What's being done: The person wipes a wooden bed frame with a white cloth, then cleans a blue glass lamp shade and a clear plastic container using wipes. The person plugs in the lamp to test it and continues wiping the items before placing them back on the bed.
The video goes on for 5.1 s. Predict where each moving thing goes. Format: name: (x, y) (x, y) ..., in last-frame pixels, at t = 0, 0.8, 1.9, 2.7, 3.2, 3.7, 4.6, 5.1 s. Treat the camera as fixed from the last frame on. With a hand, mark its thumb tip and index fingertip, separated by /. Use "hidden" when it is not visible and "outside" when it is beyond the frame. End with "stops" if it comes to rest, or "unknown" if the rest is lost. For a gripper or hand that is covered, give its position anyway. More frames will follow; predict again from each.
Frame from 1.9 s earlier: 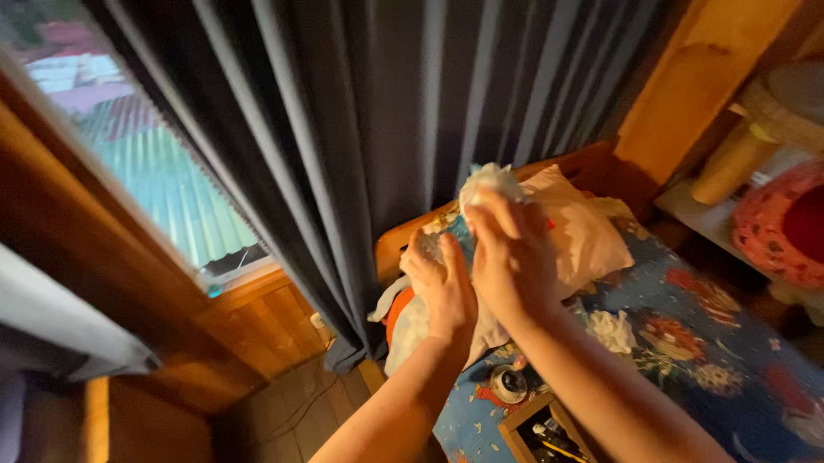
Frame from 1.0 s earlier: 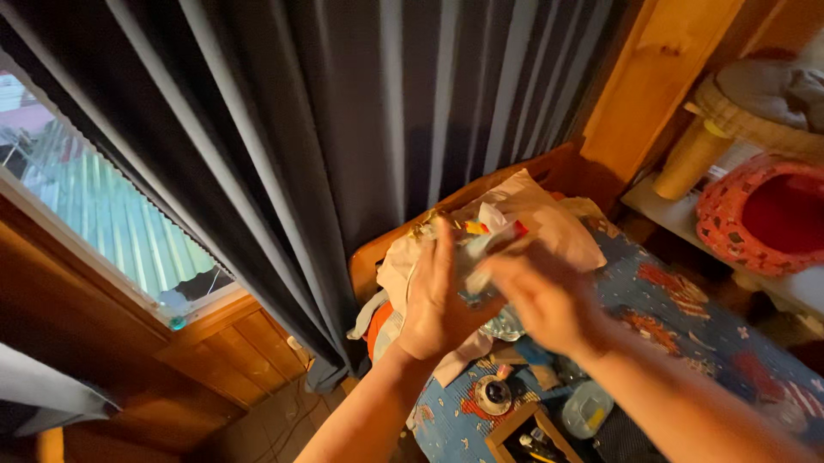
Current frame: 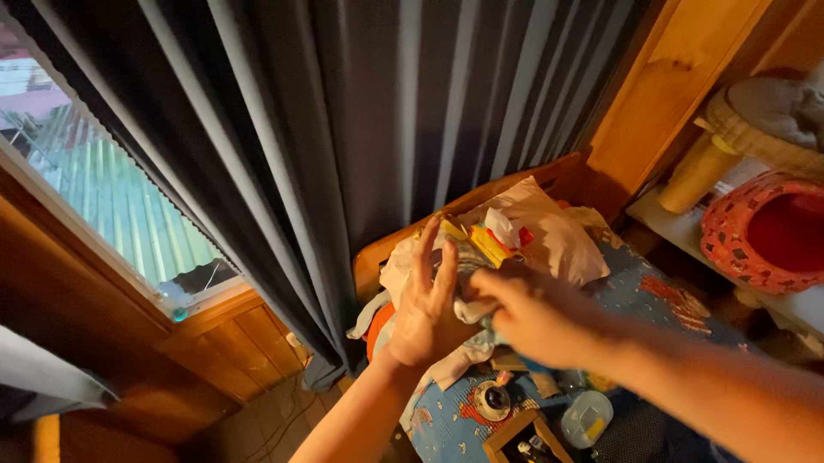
blue glass lamp with white cord: (471, 277) (479, 285) (455, 279) (445, 309) (471, 382) (470, 290) (453, 358) (420, 391)
round blue glass dish: (536, 365) (536, 365) (536, 365) (536, 365) (536, 365) (536, 365) (536, 365) (515, 363)
crumpled white wipe: (475, 309) (482, 321) (456, 272) (492, 323) (422, 346) (494, 337) (579, 362) (577, 349)
left hand: (459, 287)/(460, 240) (491, 333)/(464, 253) (401, 277)/(422, 257) (384, 289)/(413, 271) (433, 306)/(457, 313) (419, 277)/(443, 268) (419, 353)/(426, 344) (386, 388)/(403, 383)
right hand: (499, 306)/(478, 289) (510, 324)/(483, 299) (474, 318)/(450, 289) (495, 287)/(480, 274) (468, 348)/(468, 337) (524, 307)/(523, 311) (549, 390)/(557, 376) (519, 385)/(513, 363)

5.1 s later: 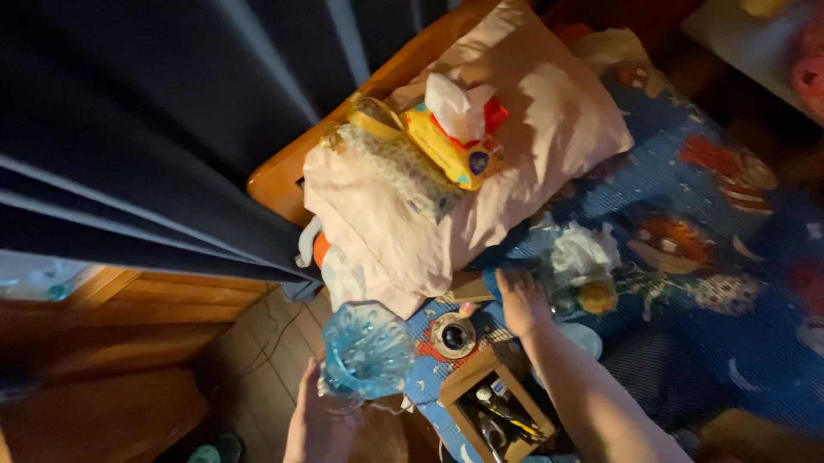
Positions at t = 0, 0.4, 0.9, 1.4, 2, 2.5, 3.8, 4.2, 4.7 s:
blue glass lamp with white cord: (364, 354) (362, 383) outside outside outside outside outside outside outside
round blue glass dish: (500, 282) (532, 254) outside outside outside outside outside outside outside
left hand: (313, 363)/(342, 345) (301, 399)/(329, 367) outside outside outside outside outside outside outside
right hand: (510, 293)/(503, 267) (545, 251)/(549, 247) outside outside outside outside outside outside outside

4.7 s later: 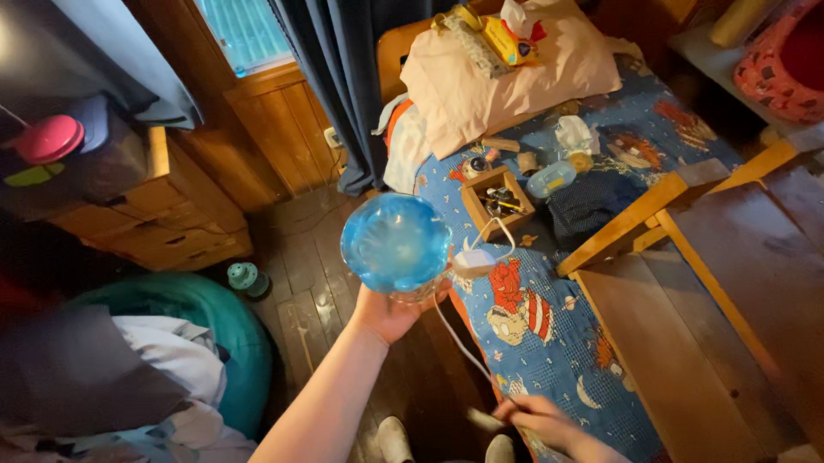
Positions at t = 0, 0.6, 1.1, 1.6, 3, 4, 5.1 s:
blue glass lamp with white cord: (399, 261) (409, 273) (450, 290) (495, 311) (646, 297) (635, 297) (635, 297)
round blue glass dish: (395, 242) (407, 256) (448, 273) (499, 296) (666, 291) (655, 291) (655, 291)
left hand: (396, 247)/(432, 247) (410, 260)/(446, 266) (449, 272)/(479, 281) (485, 293)/(503, 297) (619, 297)/(619, 280) (611, 328)/(610, 295) (594, 357)/(604, 329)
right hand: (505, 415)/(494, 414) (550, 302)/(534, 322) (529, 272)/(495, 273) (569, 301)/(557, 299) (686, 307)/(682, 306) (703, 338)/(715, 345) (683, 313)/(703, 312)

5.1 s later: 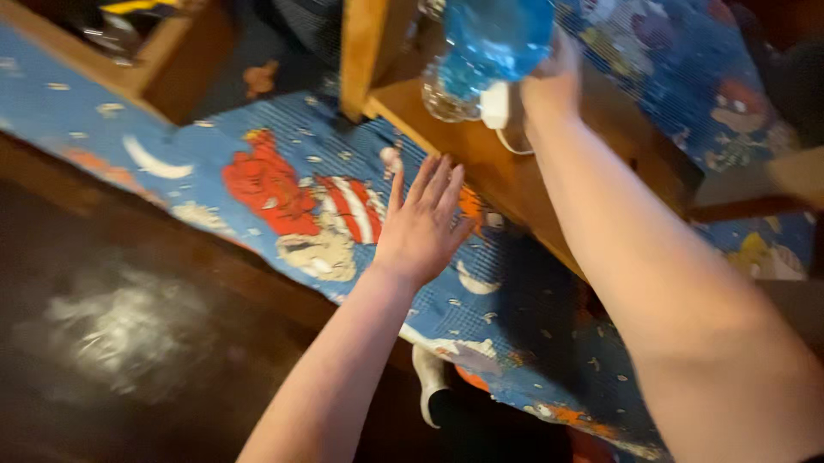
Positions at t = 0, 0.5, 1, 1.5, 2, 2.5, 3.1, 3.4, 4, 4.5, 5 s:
left hand: (467, 221)/(452, 168) outside/(236, 383) unknown
right hand: (524, 52)/(544, 32) (266, 361)/(244, 333) unknown

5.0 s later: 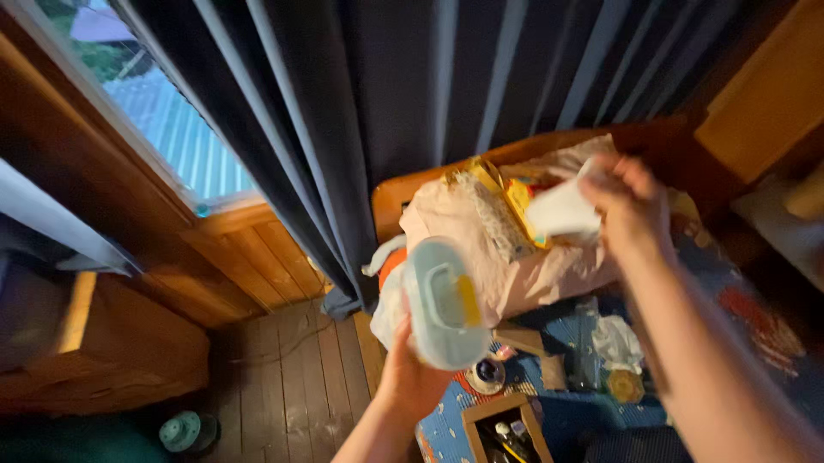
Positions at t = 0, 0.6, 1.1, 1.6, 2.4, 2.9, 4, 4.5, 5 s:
clear plastic container with light blue lid: (443, 304) (409, 243) (440, 208) (435, 171) (456, 190) (416, 221) outside outside outside
white wet wipe: (566, 208) (515, 247) (530, 218) (675, 166) (495, 254) (406, 227) outside outside outside
left hand: (404, 317)/(441, 298) (402, 251)/(443, 237) (409, 190)/(457, 196) (413, 156)/(453, 163) (427, 182)/(467, 191) (380, 223)/(427, 222) outside/(388, 444) outside outside
right hand: (585, 187)/(600, 167) (567, 202)/(541, 182) (571, 179)/(549, 164) (728, 131)/(709, 129) (513, 253)/(507, 249) (397, 254)/(379, 205) outside/(356, 391) outside outside

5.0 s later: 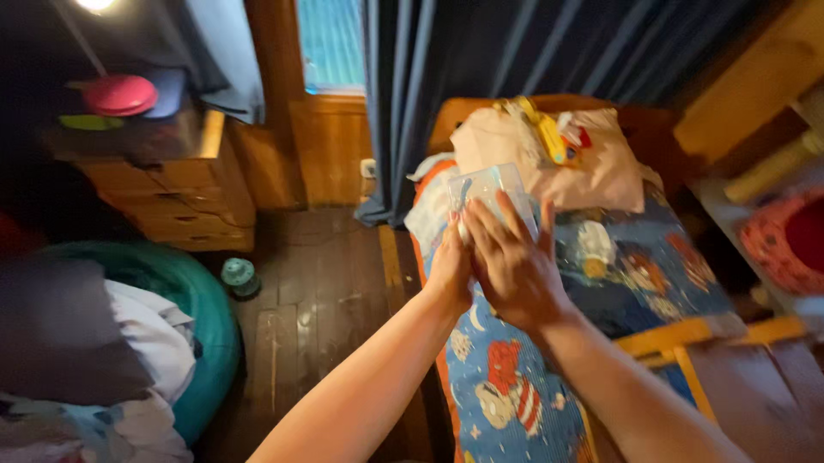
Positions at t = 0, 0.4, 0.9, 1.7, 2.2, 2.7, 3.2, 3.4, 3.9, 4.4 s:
clear plastic container with light blue lid: (492, 208) (471, 201) (490, 178) (524, 166) (536, 219) (576, 258) (617, 296) (604, 274) (595, 284) (584, 284)
white wet wipe: (465, 229) (485, 174) (501, 182) (534, 196) (556, 262) (574, 316) (706, 356) (652, 382) (757, 323) (653, 344)
left hand: (451, 217)/(480, 215) (447, 196)/(470, 193) (438, 190)/(468, 195) (471, 185)/(517, 196) (492, 235)/(533, 249) (542, 264)/(574, 274) (565, 260)/(590, 264) (556, 258)/(568, 248) (546, 254)/(559, 254) (539, 251)/(560, 253)
right hand: (473, 250)/(466, 214) (488, 171)/(488, 147) (472, 247)/(458, 212) (507, 226)/(526, 188) (598, 177)/(594, 148) (597, 284)/(575, 267) (738, 348)/(740, 336) (666, 341)/(649, 321) (779, 337)/(754, 337) (646, 337)/(640, 326)

